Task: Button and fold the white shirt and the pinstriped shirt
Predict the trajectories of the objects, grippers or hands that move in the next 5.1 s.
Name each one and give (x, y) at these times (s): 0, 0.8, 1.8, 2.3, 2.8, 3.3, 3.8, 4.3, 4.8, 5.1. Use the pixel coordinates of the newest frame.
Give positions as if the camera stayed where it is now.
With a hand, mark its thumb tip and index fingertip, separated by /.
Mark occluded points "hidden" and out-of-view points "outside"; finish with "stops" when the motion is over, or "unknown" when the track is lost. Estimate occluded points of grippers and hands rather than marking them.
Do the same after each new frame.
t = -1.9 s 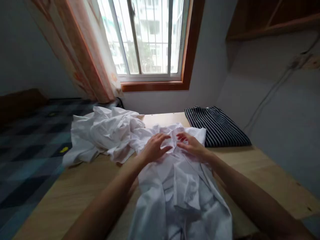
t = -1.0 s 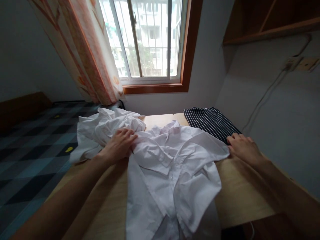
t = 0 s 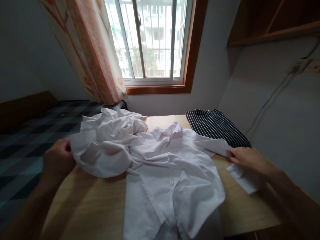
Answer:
white button-up shirt: (173, 173) (168, 173) (169, 166) (169, 167) (168, 167) (169, 166) (170, 168) (171, 173) (171, 172) (171, 170)
right hand: (228, 155)/(231, 157) (188, 130)/(190, 131) (165, 135)/(164, 136) (165, 135)/(165, 136) (165, 135)/(165, 136) (165, 133)/(164, 134) (169, 130)/(170, 131) (174, 144)/(174, 145) (168, 144)/(166, 144) (168, 144)/(167, 144)

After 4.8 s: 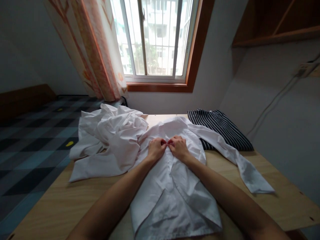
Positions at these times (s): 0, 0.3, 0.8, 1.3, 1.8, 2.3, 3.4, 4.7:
left hand: (166, 144)/(167, 145) (165, 143)/(166, 144) (168, 144)/(167, 145) (170, 144)/(169, 145) (163, 141)/(164, 141) (154, 138)/(155, 135) (159, 156)/(161, 157) (161, 153)/(162, 155)
right hand: (169, 145)/(167, 145) (169, 144)/(168, 144) (169, 144)/(169, 145) (171, 144)/(169, 144) (168, 145)/(166, 143) (185, 156)/(182, 155) (170, 162)/(169, 160) (164, 155)/(164, 156)

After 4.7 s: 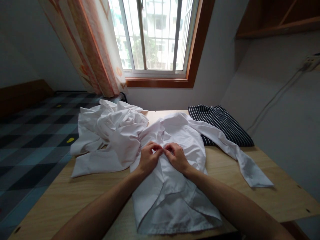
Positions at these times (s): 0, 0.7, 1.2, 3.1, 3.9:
white button-up shirt: (171, 172) (172, 171) (171, 164) hidden hidden
crumpled white shirt bundle: (110, 123) (110, 123) (110, 123) hidden (107, 132)
left hand: (162, 149)/(163, 150) (166, 152)/(165, 150) (122, 134)/(116, 130) unknown
right hand: (165, 150)/(165, 151) (165, 150)/(166, 154) (232, 119)/(232, 121) (175, 172)/(168, 169) (174, 170)/(168, 168)

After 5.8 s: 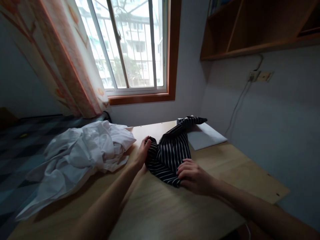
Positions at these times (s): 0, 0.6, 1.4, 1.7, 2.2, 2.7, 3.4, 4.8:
black pinstriped shirt: (171, 153) (181, 174) (160, 185) (156, 186) (150, 187) (147, 188) (165, 188) (173, 182)
left hand: (151, 140)/(150, 136) (171, 224)/(172, 218) unknown
right hand: (180, 184)/(180, 184) (168, 148)/(169, 135) (204, 147)/(203, 147) (184, 149)/(183, 142) (192, 175)/(192, 178) (189, 150)/(189, 144) (191, 129)/(189, 126) (163, 140)/(163, 140)

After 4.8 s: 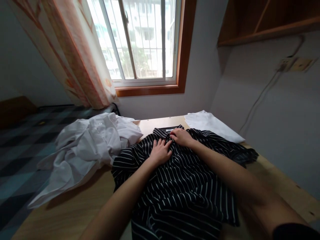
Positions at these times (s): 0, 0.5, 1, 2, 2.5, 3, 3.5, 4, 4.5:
black pinstriped shirt: (180, 180) (175, 180) (173, 178) stops
left hand: (171, 150)/(172, 140) (166, 145)/(167, 145) (164, 139)/(164, 137) (165, 138)/(165, 139) (163, 138)/(165, 137) (166, 136)/(166, 135) (167, 136)/(168, 136) (165, 137)/(168, 134) (158, 132)/(157, 131)
right hand: (171, 135)/(171, 136) (175, 134)/(172, 133) (169, 136)/(165, 132) (168, 137)/(168, 138) (170, 134)/(170, 135) (170, 134)/(169, 135) (171, 134)/(170, 135) (170, 134)/(169, 136) (177, 128)/(177, 129)

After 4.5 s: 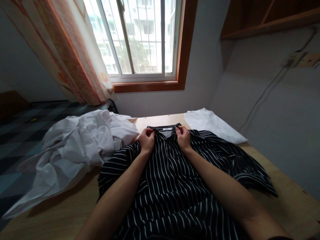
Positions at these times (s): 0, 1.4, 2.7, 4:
left hand: (155, 131)/(154, 131) (166, 140)/(165, 140) (167, 141)/(167, 138) (166, 144)/(166, 144)
right hand: (176, 128)/(175, 129) (168, 139)/(167, 139) (169, 139)/(168, 139) (171, 139)/(169, 138)

